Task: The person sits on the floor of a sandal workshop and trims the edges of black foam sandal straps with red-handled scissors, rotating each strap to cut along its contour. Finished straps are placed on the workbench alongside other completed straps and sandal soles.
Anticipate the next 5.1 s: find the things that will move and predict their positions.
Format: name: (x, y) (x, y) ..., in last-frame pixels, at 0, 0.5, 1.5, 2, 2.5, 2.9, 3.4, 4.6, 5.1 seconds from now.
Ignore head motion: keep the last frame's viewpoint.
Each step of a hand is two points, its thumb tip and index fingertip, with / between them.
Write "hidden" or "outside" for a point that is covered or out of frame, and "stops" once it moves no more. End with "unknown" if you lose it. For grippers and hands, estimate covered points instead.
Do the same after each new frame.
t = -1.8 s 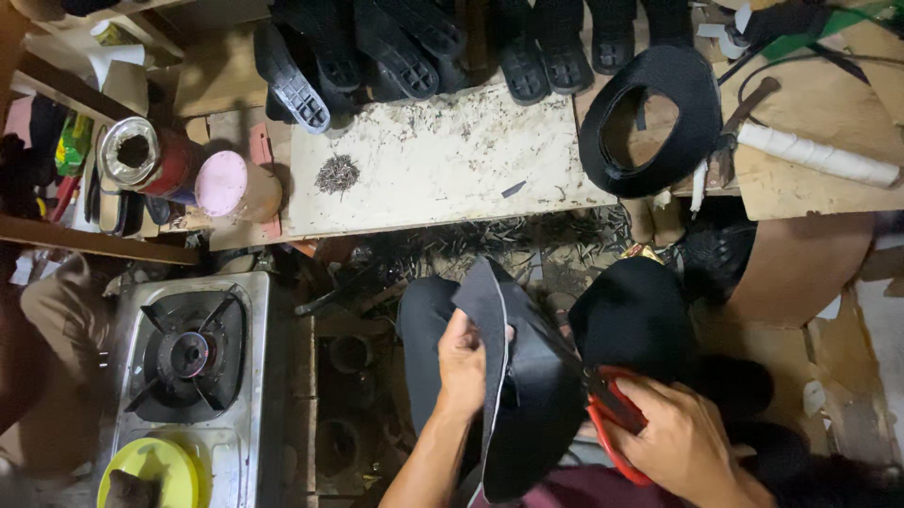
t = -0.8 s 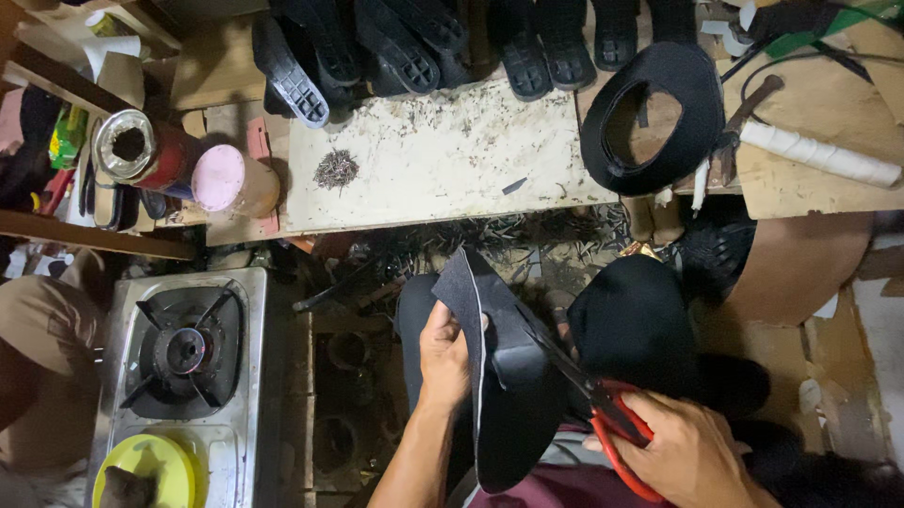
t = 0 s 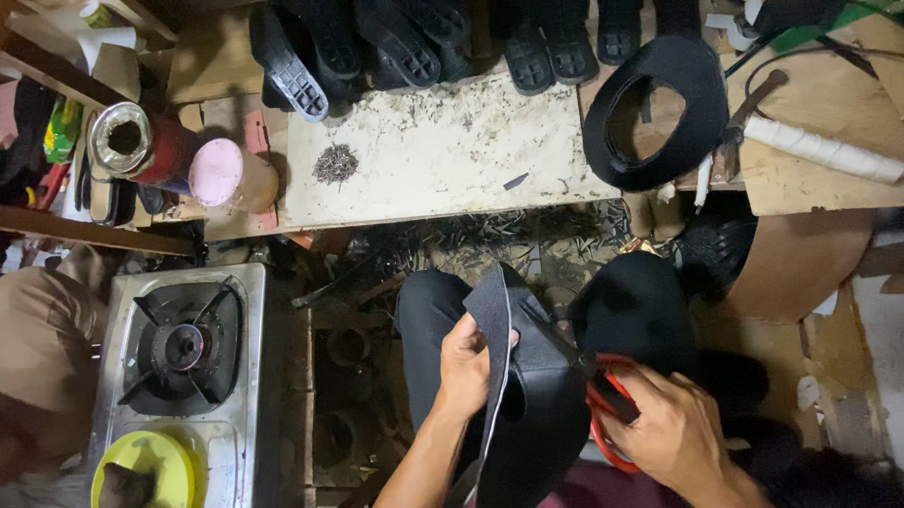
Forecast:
red-handled scissors: (590, 373) (592, 379) (617, 322) (731, 267) (643, 423) (656, 437) (610, 392) (600, 356) (632, 290)
black foam sandal strap: (525, 384) (519, 392) (483, 377) (459, 367) (535, 365) (550, 372) (500, 201) (452, 150) (452, 150)
black foam sandal strap: (654, 113) (654, 113) (654, 113) (654, 113) (654, 113) (654, 113) (654, 113) (611, 129) (578, 358)
left hand: (513, 337)/(507, 308) (524, 337)/(518, 313) (526, 349)/(529, 312) (491, 351)/(501, 310) (490, 323)/(513, 291) (502, 328)/(528, 299) (432, 256)/(436, 202) (572, 206)/(570, 210) (557, 310)/(559, 303)
right hand: (592, 409)/(603, 367) (588, 406)/(602, 376) (592, 372)/(611, 334) (670, 312)/(692, 286) (653, 447)/(625, 427) (634, 436)/(626, 430) (609, 427)/(618, 405) (584, 370)/(604, 364) (606, 327)/(622, 307)

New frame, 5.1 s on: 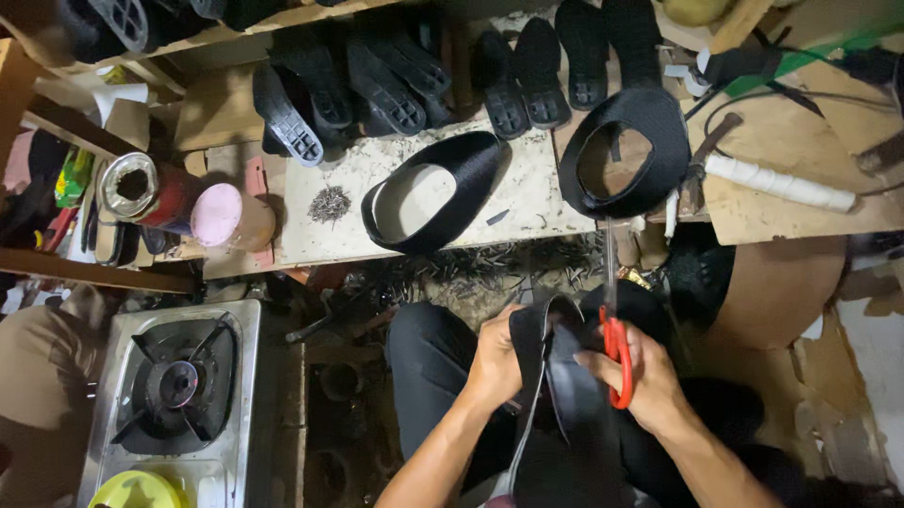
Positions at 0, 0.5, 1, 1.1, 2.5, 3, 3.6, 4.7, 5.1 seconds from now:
red-handled scissors: (612, 319) (597, 362) (610, 391) (610, 389) (575, 387) (586, 403) (576, 394) (574, 388) (575, 396)
black foam sandal strap: (562, 388) (497, 372) (523, 353) (528, 345) (488, 361) (515, 306) (484, 400) (491, 410) (494, 403)
left hand: (539, 340)/(541, 333) (526, 350)/(507, 293) (509, 332)/(498, 281) (503, 335)/(489, 278) (511, 347)/(490, 289) (484, 325)/(470, 280) (505, 361)/(484, 314) (503, 367)/(485, 323) (504, 369)/(490, 325)
right hand: (588, 356)/(603, 336) (585, 397)/(601, 373) (599, 430)/(614, 380) (601, 425)/(619, 380) (571, 414)/(578, 396) (569, 429)/(588, 401) (570, 425)/(583, 377) (574, 418)/(581, 381) (579, 424)/(579, 408)

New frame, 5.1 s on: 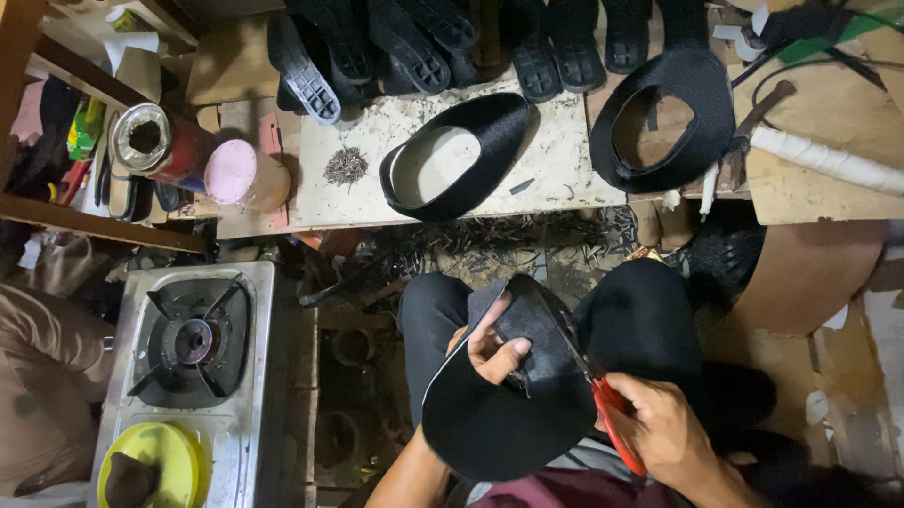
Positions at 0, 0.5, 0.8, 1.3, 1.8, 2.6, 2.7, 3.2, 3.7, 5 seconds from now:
red-handled scissors: (593, 378) (627, 322) (744, 261) (644, 421) (650, 414) (613, 420) (613, 420) (609, 413) (612, 404) (618, 401)
black foam sandal strap: (508, 381) (514, 393) (485, 373) (464, 367) (537, 374) (444, 164) (459, 161) (460, 163) (460, 160) (464, 152)
black foam sandal strap: (662, 120) (662, 120) (662, 120) (662, 120) (662, 120) (662, 120) (662, 120) (662, 120) (662, 120) (646, 172)
left hand: (521, 347)/(508, 302) (544, 371)/(545, 325) (526, 368)/(525, 318) (503, 341)/(501, 288) (511, 359)/(530, 305) (367, 205)/(387, 167) (385, 183)/(395, 153) (406, 224)/(389, 191) (405, 220)/(391, 210) (584, 229)/(593, 209)
right hand: (596, 407)/(597, 391) (597, 361)/(615, 320) (680, 296)/(704, 276) (658, 460)/(648, 437) (659, 445)/(664, 439) (611, 444)/(644, 447) (609, 441)/(641, 448) (613, 436)/(648, 448) (613, 421)/(657, 436) (617, 417)/(638, 432)

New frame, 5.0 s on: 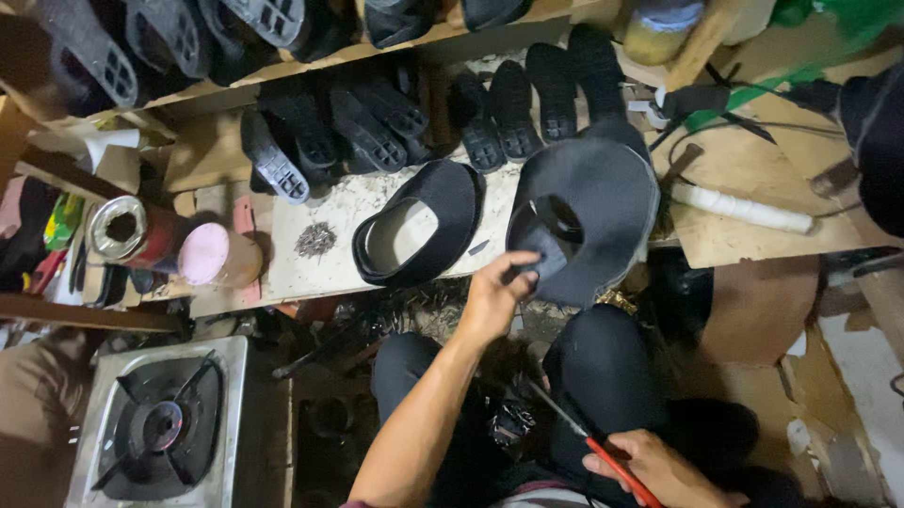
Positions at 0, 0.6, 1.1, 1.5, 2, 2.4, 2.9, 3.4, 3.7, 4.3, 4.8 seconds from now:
red-handled scissors: (590, 443) (598, 344) (600, 406) (614, 401) (616, 392) (618, 391) (573, 410) (549, 417) (547, 409) (561, 414) (558, 445)
black foam sandal strap: (583, 223) (543, 420) (502, 413) (494, 408) (465, 355) (447, 370) (495, 384) (482, 393) (483, 394) (510, 394) (506, 380)
left hand: (535, 277)/(541, 259) (519, 375)/(519, 351) (499, 377)/(493, 352) (490, 375)/(485, 331) (473, 381)/(462, 306) (470, 384)/(460, 305) (472, 358)/(443, 305) (478, 374)/(453, 323) (478, 374)/(454, 323) (475, 368)/(475, 334) (450, 353)/(455, 330)
right hand: (591, 461)/(613, 474) (562, 389)/(579, 358) (590, 448)/(599, 394) (627, 458)/(625, 388) (653, 444)/(646, 404) (662, 441)/(655, 380) (590, 447)/(578, 397) (566, 450)/(548, 412) (565, 440)/(550, 405) (569, 438)/(567, 398) (553, 441)/(554, 400)

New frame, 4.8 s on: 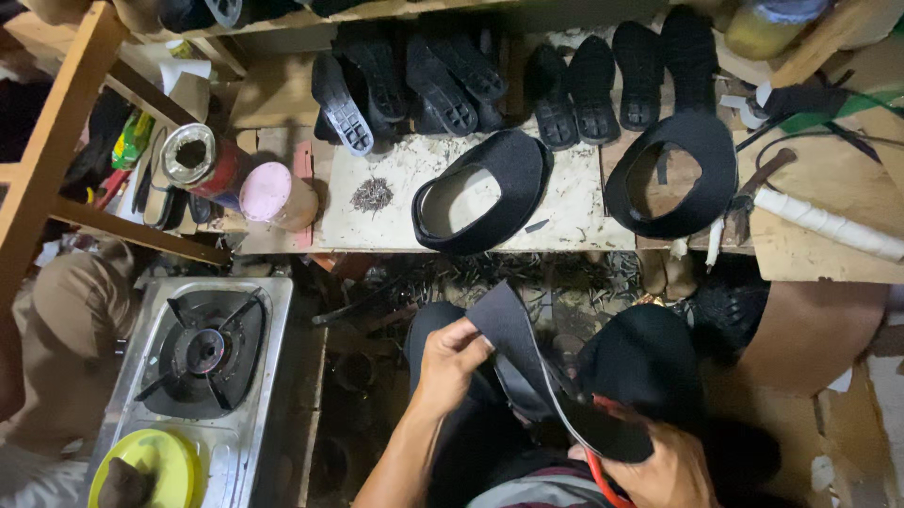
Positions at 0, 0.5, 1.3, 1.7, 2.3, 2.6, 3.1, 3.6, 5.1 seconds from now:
red-handled scissors: (593, 449) (582, 418) (590, 404) (592, 412) (589, 406) (589, 400) (581, 328) (582, 326) (617, 382)
black foam sandal strap: (548, 374) (481, 357) (507, 400) (508, 401) (508, 403) (490, 401) (525, 396) (529, 379) (479, 187)
left hand: (494, 338)/(501, 315) (484, 360)/(468, 320) (499, 360)/(488, 326) (500, 361)/(491, 334) (504, 364)/(509, 351) (494, 355)/(486, 315) (522, 383)/(529, 359) (528, 385)/(534, 337) (436, 226)/(408, 194)
right hand: (588, 444)/(594, 402) (578, 458)/(595, 415) (595, 439)/(608, 391) (591, 433)/(603, 398) (588, 427)/(589, 401) (592, 428)/(596, 403) (564, 362)/(570, 324) (573, 366)/(578, 337) (591, 400)/(606, 384)

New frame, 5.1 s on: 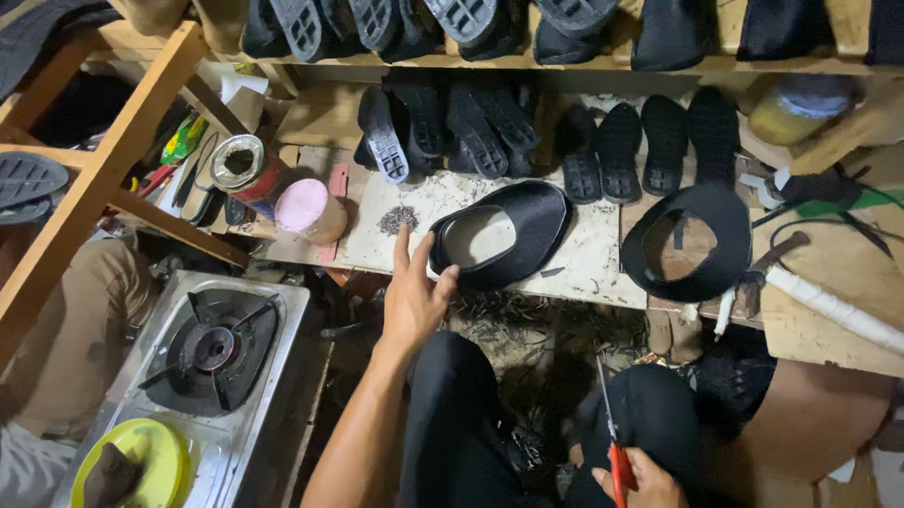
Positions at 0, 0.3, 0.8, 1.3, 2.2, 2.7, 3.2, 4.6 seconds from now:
red-handled scissors: (616, 449) (608, 447) (660, 448) (667, 400) (634, 458) (632, 452) (638, 456) (545, 431)
black foam sandal strap: (685, 243) (685, 243) (682, 261) (576, 446) (539, 433) (535, 435) (484, 407) (354, 407)
left hand: (454, 268)/(430, 233) (579, 324)/(582, 273) (629, 298)/(617, 313) (583, 407)/(589, 400) (538, 402)/(531, 354) (530, 400)/(523, 386) (511, 406)/(506, 332) (406, 427)/(409, 356)
right hand: (587, 465)/(603, 449) (583, 460)/(604, 450) (616, 453)/(629, 444) (622, 442)/(640, 412) outside/(639, 463) (626, 506)/(638, 453) outside/(656, 449) (574, 477)/(572, 414)

